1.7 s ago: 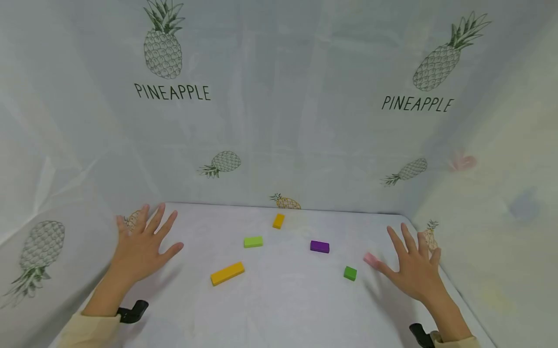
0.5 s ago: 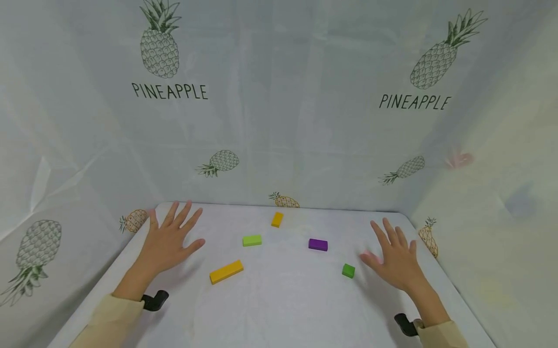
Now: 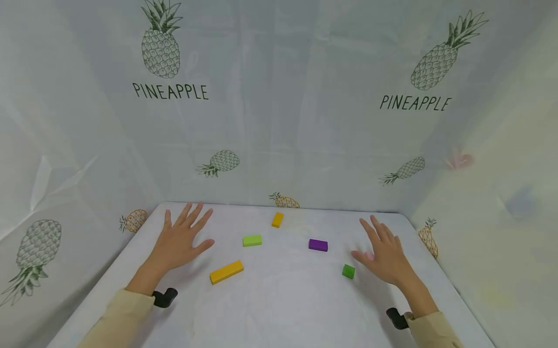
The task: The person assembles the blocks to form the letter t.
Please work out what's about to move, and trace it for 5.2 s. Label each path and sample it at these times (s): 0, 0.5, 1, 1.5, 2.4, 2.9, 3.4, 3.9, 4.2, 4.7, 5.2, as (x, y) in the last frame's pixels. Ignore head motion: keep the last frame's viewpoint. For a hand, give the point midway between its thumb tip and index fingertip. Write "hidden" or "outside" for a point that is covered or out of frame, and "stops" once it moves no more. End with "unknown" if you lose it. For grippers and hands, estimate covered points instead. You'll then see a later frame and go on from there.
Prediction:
left hand: (210, 228) (216, 228) (224, 228) (233, 230) (247, 236) (250, 241) stops
right hand: (360, 239) (352, 236) (344, 232) (338, 232) (328, 235) (326, 236) (323, 236) (322, 237) stops

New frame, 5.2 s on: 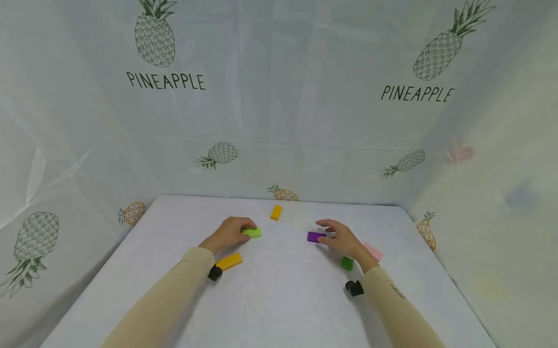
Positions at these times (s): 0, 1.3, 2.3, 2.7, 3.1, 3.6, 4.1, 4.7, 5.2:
light green block: (252, 233) (251, 233) (252, 232) (252, 232) (252, 232) (252, 233) (251, 234) (258, 237) (264, 241)
left hand: (253, 236) (253, 235) (253, 235) (253, 235) (253, 236) (253, 236) (253, 237) (259, 240) (265, 245)

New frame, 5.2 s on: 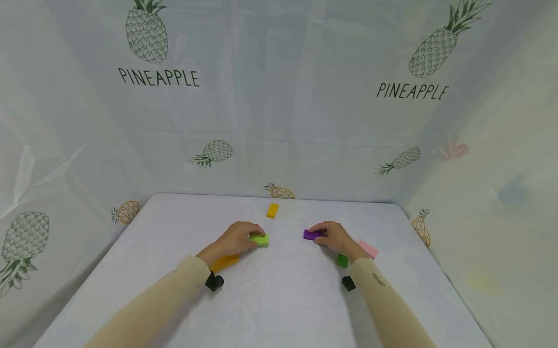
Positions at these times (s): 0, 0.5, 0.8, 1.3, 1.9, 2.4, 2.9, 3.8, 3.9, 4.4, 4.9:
light green block: (260, 240) (265, 245) (268, 247) (271, 248) stops
left hand: (261, 244) (267, 249) (270, 251) (273, 253) stops

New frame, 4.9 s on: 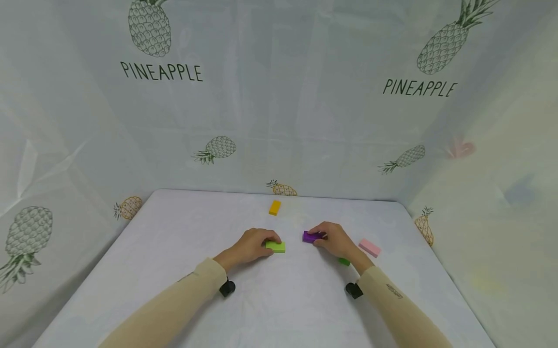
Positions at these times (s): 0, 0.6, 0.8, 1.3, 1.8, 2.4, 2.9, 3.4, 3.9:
purple block: (311, 237) (307, 244) (306, 245) (299, 247) (297, 248) stops
right hand: (313, 241) (309, 247) (307, 248) (300, 251) (297, 252) stops

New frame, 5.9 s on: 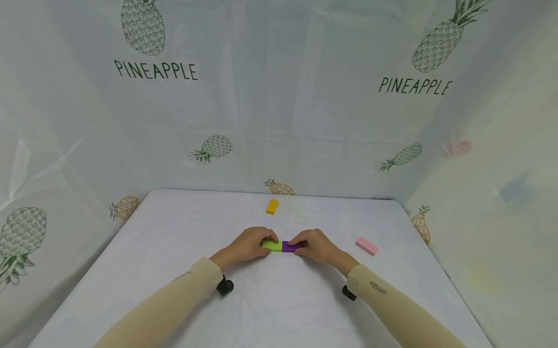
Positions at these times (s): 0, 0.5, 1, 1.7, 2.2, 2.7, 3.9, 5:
short yellow block: (272, 207) (272, 207) (272, 207) (272, 207) (272, 207) (275, 207) (274, 210) (276, 218)
left hand: (274, 250) (277, 248) (271, 226) (270, 215) (271, 211) (274, 214) (274, 216) (278, 222)

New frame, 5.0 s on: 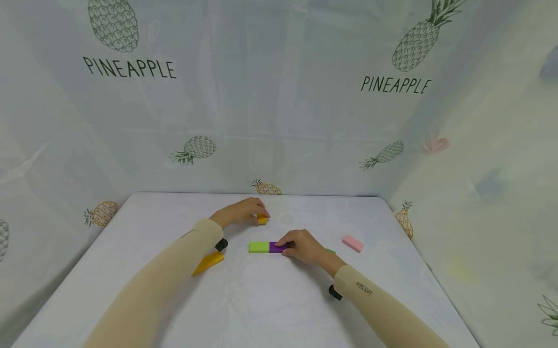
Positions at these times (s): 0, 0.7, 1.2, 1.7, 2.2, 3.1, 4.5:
short yellow block: (262, 218) (268, 228) (269, 232) stops
left hand: (264, 223) (270, 234) (272, 238) stops

